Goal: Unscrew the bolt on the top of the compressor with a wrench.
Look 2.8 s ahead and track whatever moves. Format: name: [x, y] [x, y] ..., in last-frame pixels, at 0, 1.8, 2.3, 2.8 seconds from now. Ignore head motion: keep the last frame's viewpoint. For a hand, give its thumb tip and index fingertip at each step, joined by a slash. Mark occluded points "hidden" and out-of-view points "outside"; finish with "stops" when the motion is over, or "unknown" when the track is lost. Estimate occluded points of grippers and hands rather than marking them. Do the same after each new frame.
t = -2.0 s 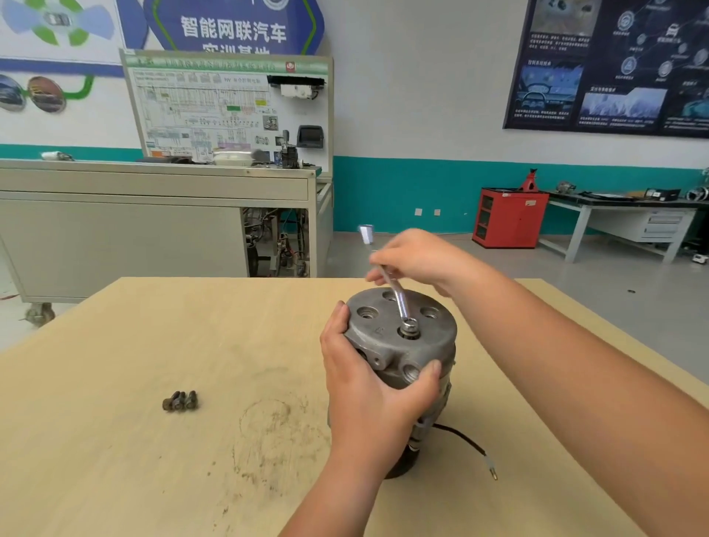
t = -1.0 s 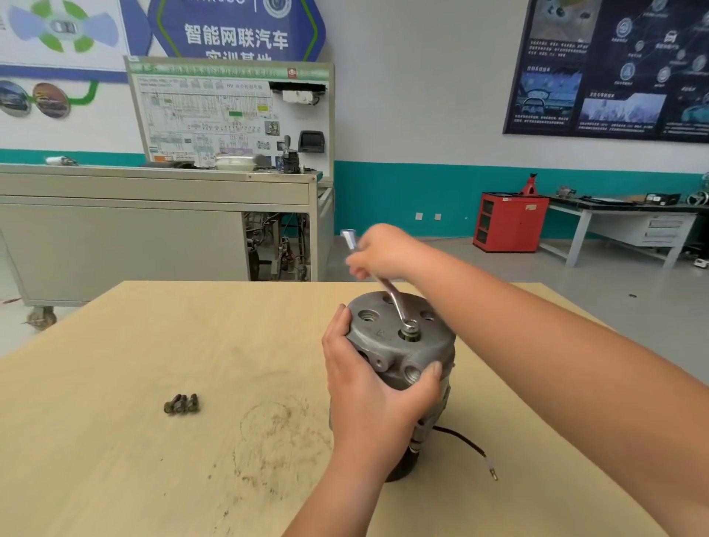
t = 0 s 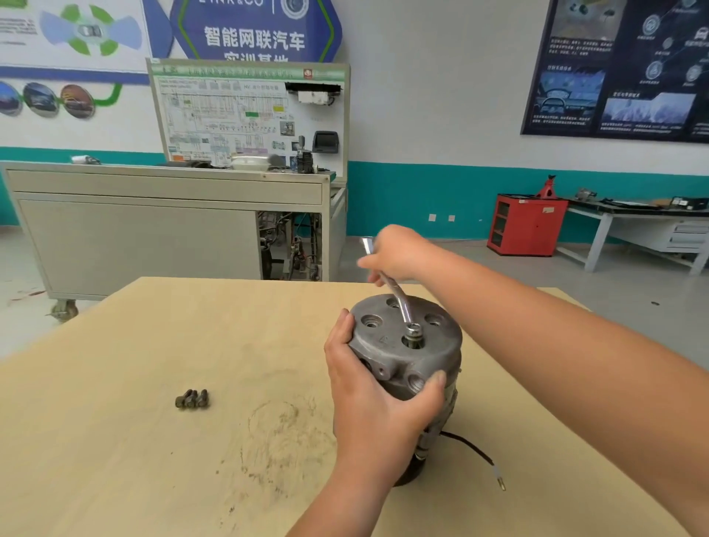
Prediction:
silver offset ring wrench: [389, 280] [518, 442] [537, 456] hidden
dark metal bolt: [413, 335] [403, 332] [407, 335] [331, 354]
left hand: [448, 382]/[360, 307] [555, 474]/[539, 434] [402, 339]/[426, 309] [317, 381]/[315, 340]
right hand: [358, 260]/[371, 273] [515, 433]/[483, 407] [398, 344]/[396, 329] [309, 382]/[289, 361]

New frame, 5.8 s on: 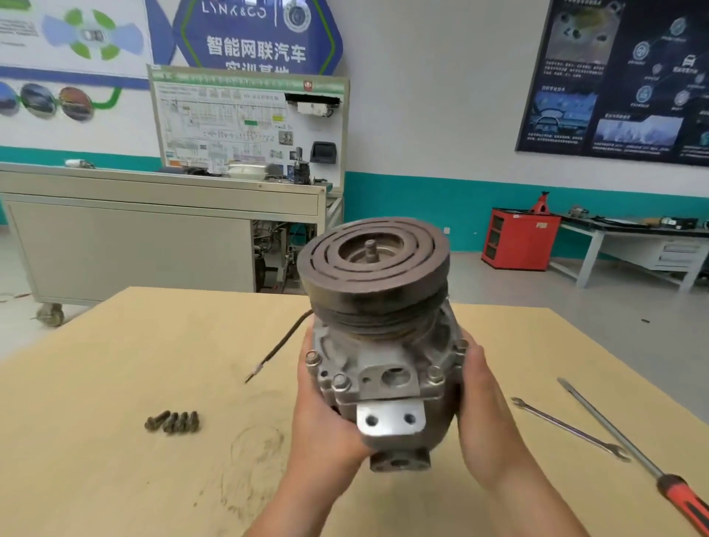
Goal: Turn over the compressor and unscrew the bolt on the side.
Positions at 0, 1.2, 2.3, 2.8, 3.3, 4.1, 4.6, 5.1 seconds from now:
silver offset ring wrench: [512, 484] [512, 484] [468, 528] [461, 530] outside [527, 521] [533, 483] [519, 425]
silver hex bolt: hidden [418, 426] [415, 430] [415, 430] [409, 431] [406, 432] stops

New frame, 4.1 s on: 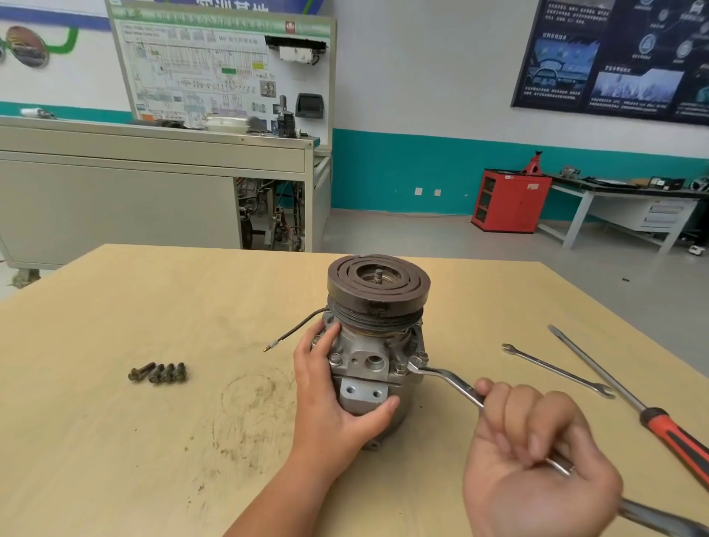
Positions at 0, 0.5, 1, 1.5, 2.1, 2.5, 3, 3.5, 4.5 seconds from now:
silver offset ring wrench: [532, 443] [536, 409] [519, 358] [527, 425] [436, 455] [468, 451] [473, 437] [522, 403] [524, 376]
left hand: [395, 399]/[349, 323] [395, 394]/[352, 327] [391, 387]/[407, 363] [391, 388]/[374, 331] [398, 398]/[348, 330] [397, 398]/[347, 331] [395, 400]/[349, 332] stops
right hand: [557, 405]/[533, 442] [505, 367]/[525, 405] [511, 366]/[482, 356] [453, 387]/[427, 362] [400, 381]/[402, 426] [399, 380]/[416, 413] [432, 373]/[438, 394] [425, 369]/[447, 397] [423, 360]/[449, 388]

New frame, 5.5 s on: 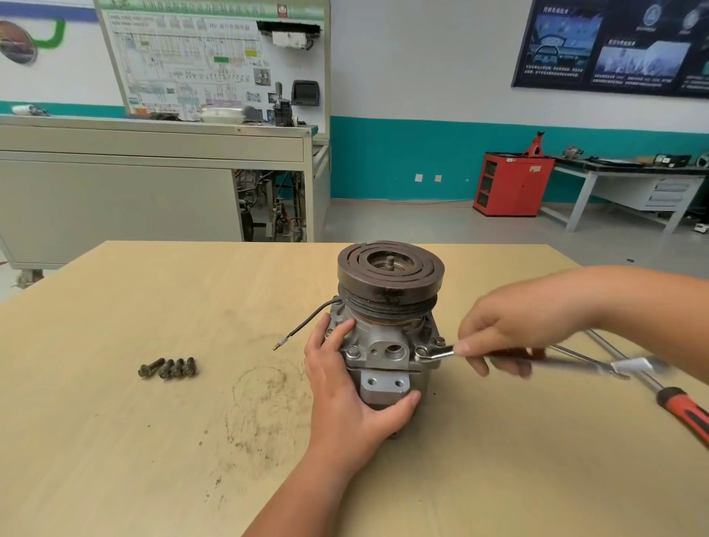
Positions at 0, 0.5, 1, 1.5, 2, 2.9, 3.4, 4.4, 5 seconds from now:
silver offset ring wrench: [537, 360] [502, 435] [540, 357] [508, 318] [533, 406] [466, 442] [495, 314] [478, 307] [464, 436]
right hand: [443, 346]/[470, 374] [432, 362]/[442, 394] [442, 345]/[472, 378] [463, 329]/[470, 351] [433, 343]/[439, 373] [428, 371]/[431, 402] [443, 338]/[460, 353] [435, 331]/[443, 338] [419, 364]/[426, 399]

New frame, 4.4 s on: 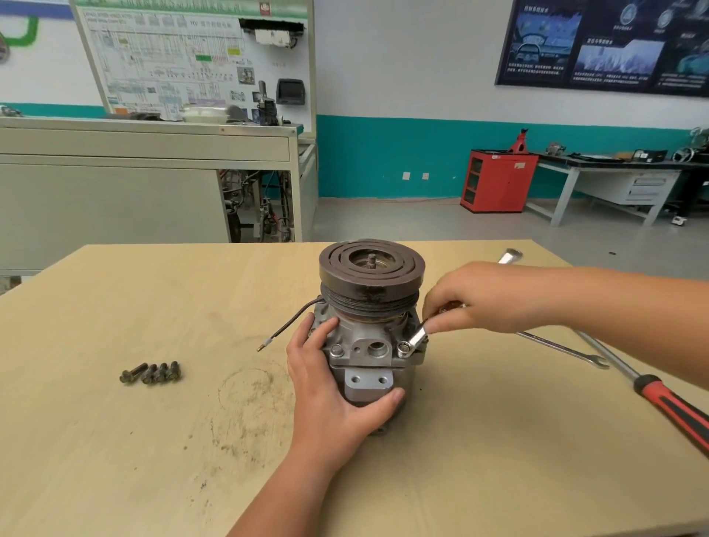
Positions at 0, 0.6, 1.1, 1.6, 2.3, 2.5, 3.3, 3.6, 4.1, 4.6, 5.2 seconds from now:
silver offset ring wrench: [460, 302] [447, 430] [492, 324] [500, 426] [483, 424] [474, 435] [491, 312] [490, 367] [487, 430] [523, 362] [464, 427]
left hand: [401, 393]/[347, 320] [405, 393]/[344, 315] [403, 394]/[350, 323] [404, 392]/[347, 321] [403, 391]/[349, 322] [403, 390]/[347, 320] [402, 394]/[347, 340] [345, 354]/[344, 342] [331, 347]/[351, 345] [343, 348]/[341, 347] [341, 350]/[336, 346]
right hand: [418, 328]/[426, 334] [402, 361]/[409, 395] [438, 327]/[448, 342] [412, 352]/[426, 382] [428, 348]/[436, 378] [408, 357]/[415, 387] [436, 304]/[461, 330] [459, 347]/[461, 369] [417, 350]/[431, 386] [417, 347]/[454, 367] [419, 360]/[424, 389]

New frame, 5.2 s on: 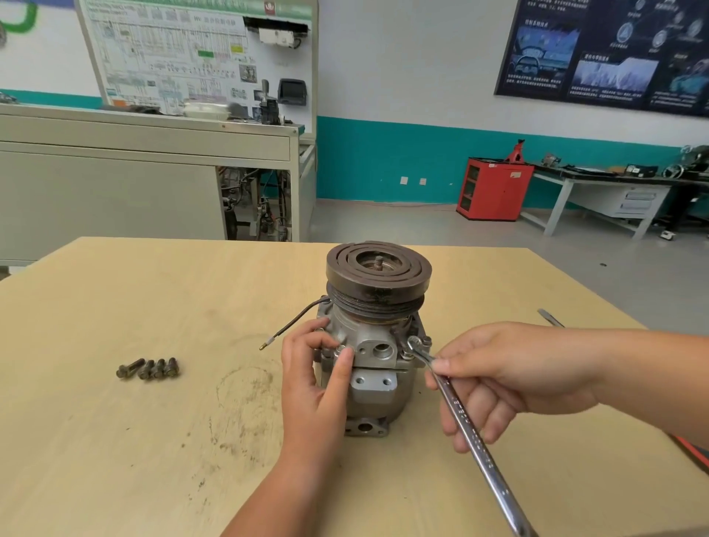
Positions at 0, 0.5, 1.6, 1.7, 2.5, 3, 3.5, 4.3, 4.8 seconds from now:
silver offset ring wrench: [468, 430] [514, 345] [498, 338] [476, 314] [530, 406] [536, 386] [474, 309] [471, 431] [469, 299]
left hand: [346, 350]/[341, 346] [348, 350]/[343, 349] [328, 339]/[328, 322] [318, 337]/[317, 315] [321, 329]/[335, 325] [325, 330]/[321, 334] [321, 328]/[327, 324] [321, 331]/[327, 332] [318, 329]/[339, 338]
right hand: [424, 362]/[428, 391] [428, 339]/[456, 361] [433, 343]/[454, 367] [425, 332]/[430, 348] [432, 354]/[434, 387] [434, 335]/[451, 363] [424, 331]/[441, 340] [421, 360]/[414, 384] [435, 318]/[436, 331]

